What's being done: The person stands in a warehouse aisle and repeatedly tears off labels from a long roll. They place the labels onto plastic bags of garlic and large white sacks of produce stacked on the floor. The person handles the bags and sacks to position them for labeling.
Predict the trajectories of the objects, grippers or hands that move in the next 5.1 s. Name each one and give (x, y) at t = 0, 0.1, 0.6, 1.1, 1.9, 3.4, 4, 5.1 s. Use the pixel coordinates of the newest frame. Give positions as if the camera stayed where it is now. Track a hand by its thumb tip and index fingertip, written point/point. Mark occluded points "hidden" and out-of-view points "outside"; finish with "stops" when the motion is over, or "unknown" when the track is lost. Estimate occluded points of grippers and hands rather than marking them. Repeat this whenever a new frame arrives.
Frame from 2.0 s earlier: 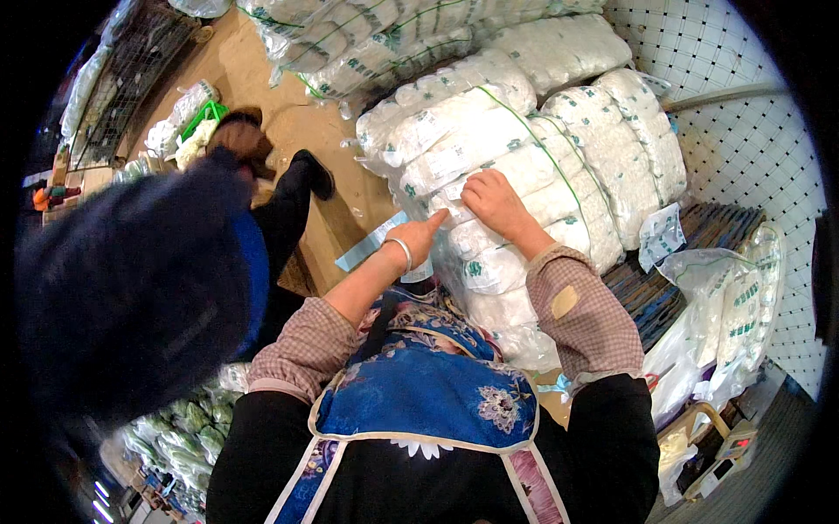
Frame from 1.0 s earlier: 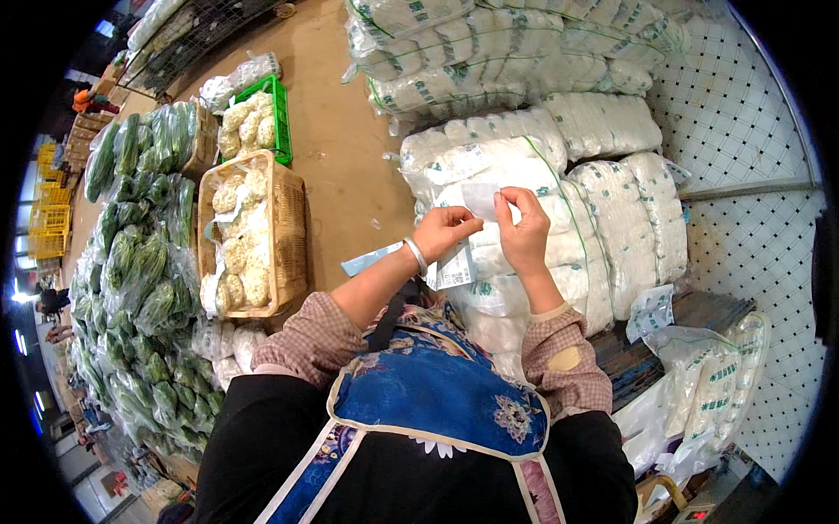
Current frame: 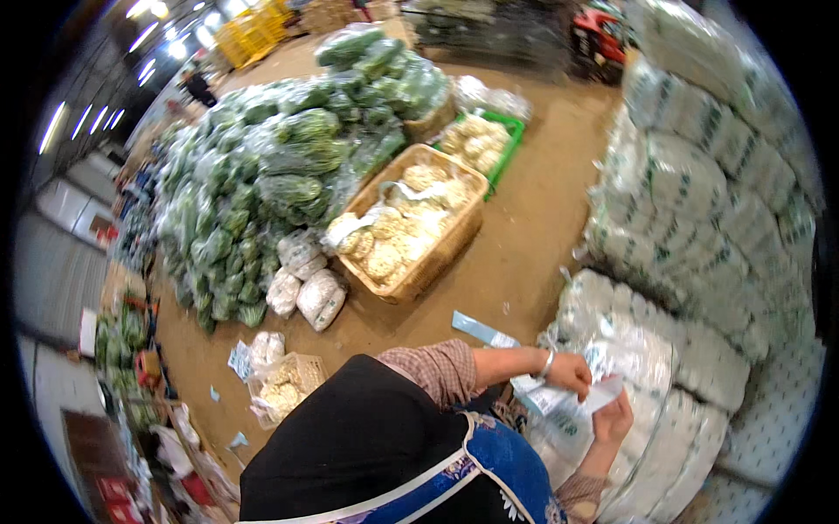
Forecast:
long blue backing strip of labels: (535, 390) (523, 388) (492, 384) (518, 372) (511, 354) (548, 412) (561, 417) (552, 402)
white printed label: (600, 396) (593, 388) (582, 373) (628, 405) (620, 383) stops
white printed label: hidden hidden hidden hidden (485, 358) hidden hidden (580, 422)
left hand: (580, 396)/(577, 400) (571, 396)/(567, 398) (569, 380)/(565, 378) (521, 370)/(526, 348) (498, 357)/(495, 353) (544, 410)/(556, 412) (560, 417)/(568, 419) (550, 395)/(552, 393)
right hand: (628, 394)/(619, 377) (634, 392)/(616, 373) (597, 372)/(597, 368) (637, 413)/(632, 406) (602, 387)/(614, 376) (557, 419)/(557, 415) (569, 426)/(573, 421) (612, 430)/(606, 429)

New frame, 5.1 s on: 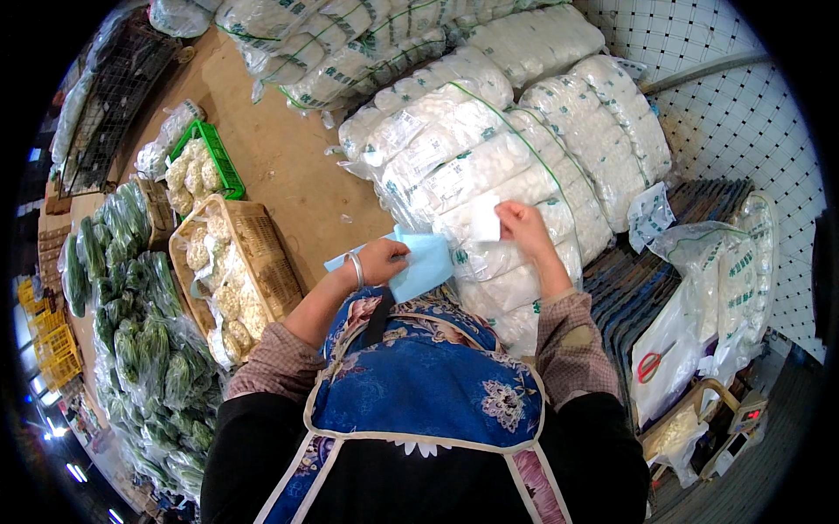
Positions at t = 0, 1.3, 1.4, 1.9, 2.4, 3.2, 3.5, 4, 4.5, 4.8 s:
long blue backing strip of labels: (418, 265) (343, 256) (351, 249) (363, 201) (346, 228) (405, 364) (425, 345) (433, 352) (458, 343) (440, 336)
white printed label: (486, 217) (460, 224) (446, 190) (456, 194) (466, 198) stops
white printed label: hidden hidden hidden hidden (341, 213) (410, 378) (493, 286) (486, 257) (500, 268) (500, 268)
white printed label: hidden hidden hidden hidden hidden hidden (420, 353) (440, 362) (467, 344) (491, 351)
left hand: (407, 265)/(410, 258) (395, 230)/(405, 214) (403, 227)/(418, 207) (345, 213)/(352, 191) (319, 238)/(328, 218) (401, 373)/(413, 356) (407, 362)/(412, 352) (431, 375)/(433, 369) (461, 356)/(464, 345) (476, 357)/(482, 342)
right hand: (498, 211)/(494, 215) (460, 221)/(456, 195) (444, 194)/(441, 167) (394, 161)/(402, 140) (358, 229)/(351, 224) (424, 359)/(424, 353) (502, 268)/(500, 268) (483, 261)/(477, 244) (481, 352)/(476, 339) (494, 342)/(491, 340)

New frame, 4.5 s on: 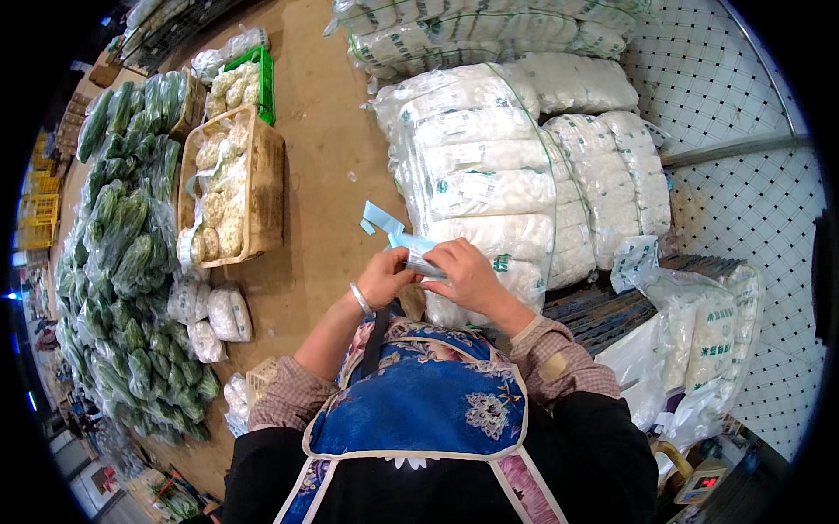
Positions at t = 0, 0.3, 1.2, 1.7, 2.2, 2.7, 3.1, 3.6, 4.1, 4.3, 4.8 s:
long blue backing strip of labels: (416, 253) (400, 247) (410, 272) (420, 285) (400, 325) (416, 313) (423, 330) (425, 337) (420, 357) (415, 380) (427, 385)
white printed label: (425, 265) (445, 289) (470, 237) (461, 235) (461, 235) (461, 235) (461, 235) (461, 235) hidden hidden hidden
white printed label: hidden hidden hidden (422, 297) (412, 355) (479, 268) (462, 279) stops
white printed label: hidden hidden hidden hidden hidden hidden hidden hidden (420, 349) (416, 374) (442, 367)
left hand: (414, 272)/(421, 264) (429, 283)/(440, 273) (402, 280)/(407, 260) (408, 313)/(410, 290) (400, 353)/(412, 337) (451, 302)/(467, 274) (433, 306)/(440, 290) (420, 343)/(418, 315) (408, 376)/(412, 360) (408, 385)/(415, 370) (407, 389)/(415, 370)
right hand: (437, 267)/(436, 249) (452, 270)/(450, 271) (470, 255)/(462, 239) (438, 285)/(435, 281) (420, 339)/(423, 335) (495, 252)/(500, 255) (463, 287)/(458, 273) (477, 340)/(474, 329) (439, 345)/(439, 339) (424, 381)/(432, 363) (450, 365)/(447, 366)

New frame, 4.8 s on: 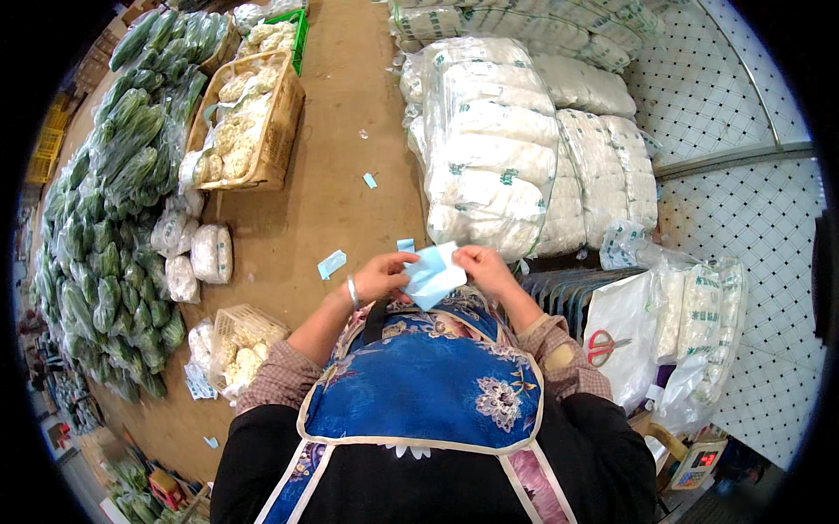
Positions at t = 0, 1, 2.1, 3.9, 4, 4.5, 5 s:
long blue backing strip of labels: (430, 278) (457, 273) (445, 271) (354, 256) (343, 249) (370, 211) (373, 222)
white printed label: (448, 258) (499, 237) (468, 213) hidden hidden hidden hidden
left hand: (409, 278)/(419, 262) (478, 221)/(492, 245) (451, 241)/(454, 230) (319, 236)/(326, 234) (287, 234)/(306, 229) (341, 266)/(382, 266) (382, 345)/(381, 339)
right hand: (458, 254)/(453, 260) (514, 248)/(520, 213) (484, 209)/(483, 204) (373, 251)/(374, 251) (344, 232)/(339, 241) (353, 117)/(339, 125) (391, 37)/(371, 44)

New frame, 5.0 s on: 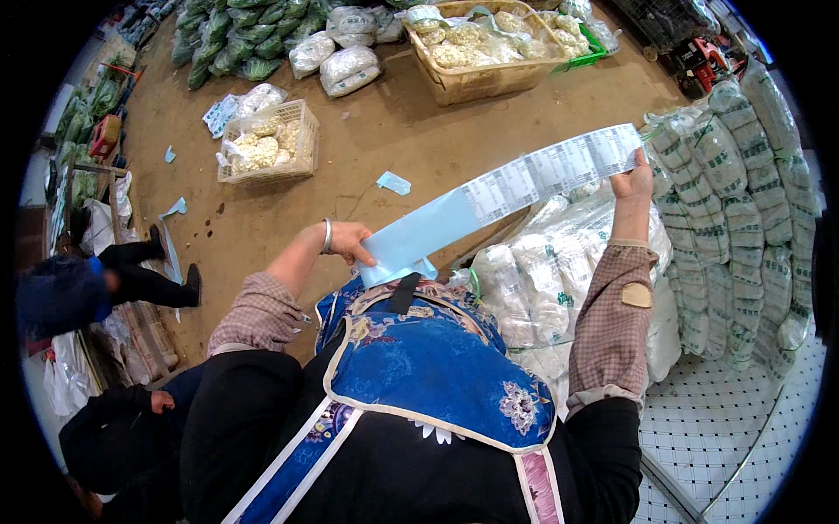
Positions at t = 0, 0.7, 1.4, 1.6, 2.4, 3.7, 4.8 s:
long blue backing strip of labels: (485, 203) (472, 180) (525, 187) (527, 187) (570, 186) (522, 175) (572, 195)
left hand: (374, 266)/(375, 262) (304, 231)/(310, 228) (296, 215)/(296, 213) (300, 206)/(302, 201) (552, 178)/(562, 183) (541, 133)/(554, 136) (430, 216)/(442, 215)
right hand: (641, 149)/(626, 135) (728, 184)/(729, 173) (771, 228)/(762, 213) (764, 228)/(757, 204) (666, 176)/(656, 156) (572, 169)/(539, 162) (731, 192)/(722, 178)

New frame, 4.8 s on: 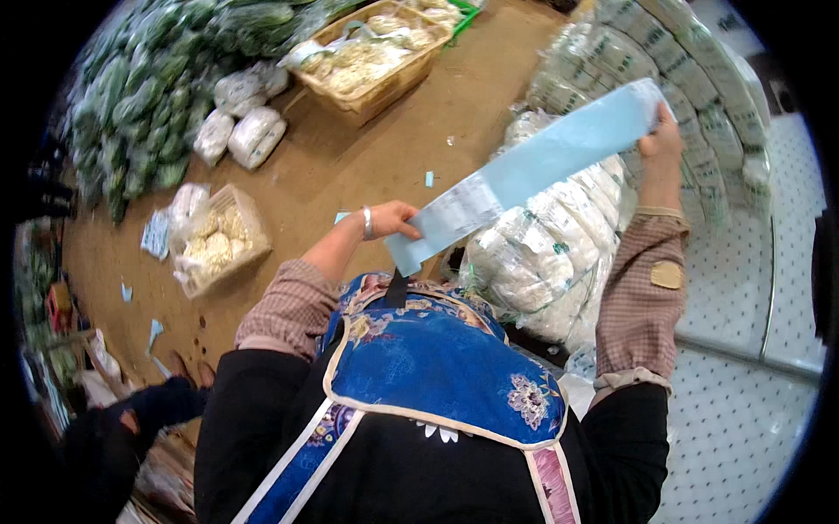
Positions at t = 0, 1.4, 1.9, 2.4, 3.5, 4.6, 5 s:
long blue backing strip of labels: (531, 164) (292, 198) (315, 144) (305, 137) hidden (304, 82) (394, 67)
short strip of white labels: (364, 31) (364, 31) (364, 31) (364, 31) (358, 49) (334, 50) (334, 50)
left hand: (418, 239)/(426, 233) (223, 183)/(219, 180) (325, 100)/(321, 98) (278, 124)/(275, 128) (345, 190)/(343, 201) (310, 67)/(311, 69) (424, 69)/(422, 72)
right hand: (656, 97)/(643, 88) (583, 275)/(585, 276) (594, 252)/(602, 254) (552, 113)/(557, 110) (368, 50)/(366, 56) (562, 110)/(558, 112) (582, 238)/(587, 246)

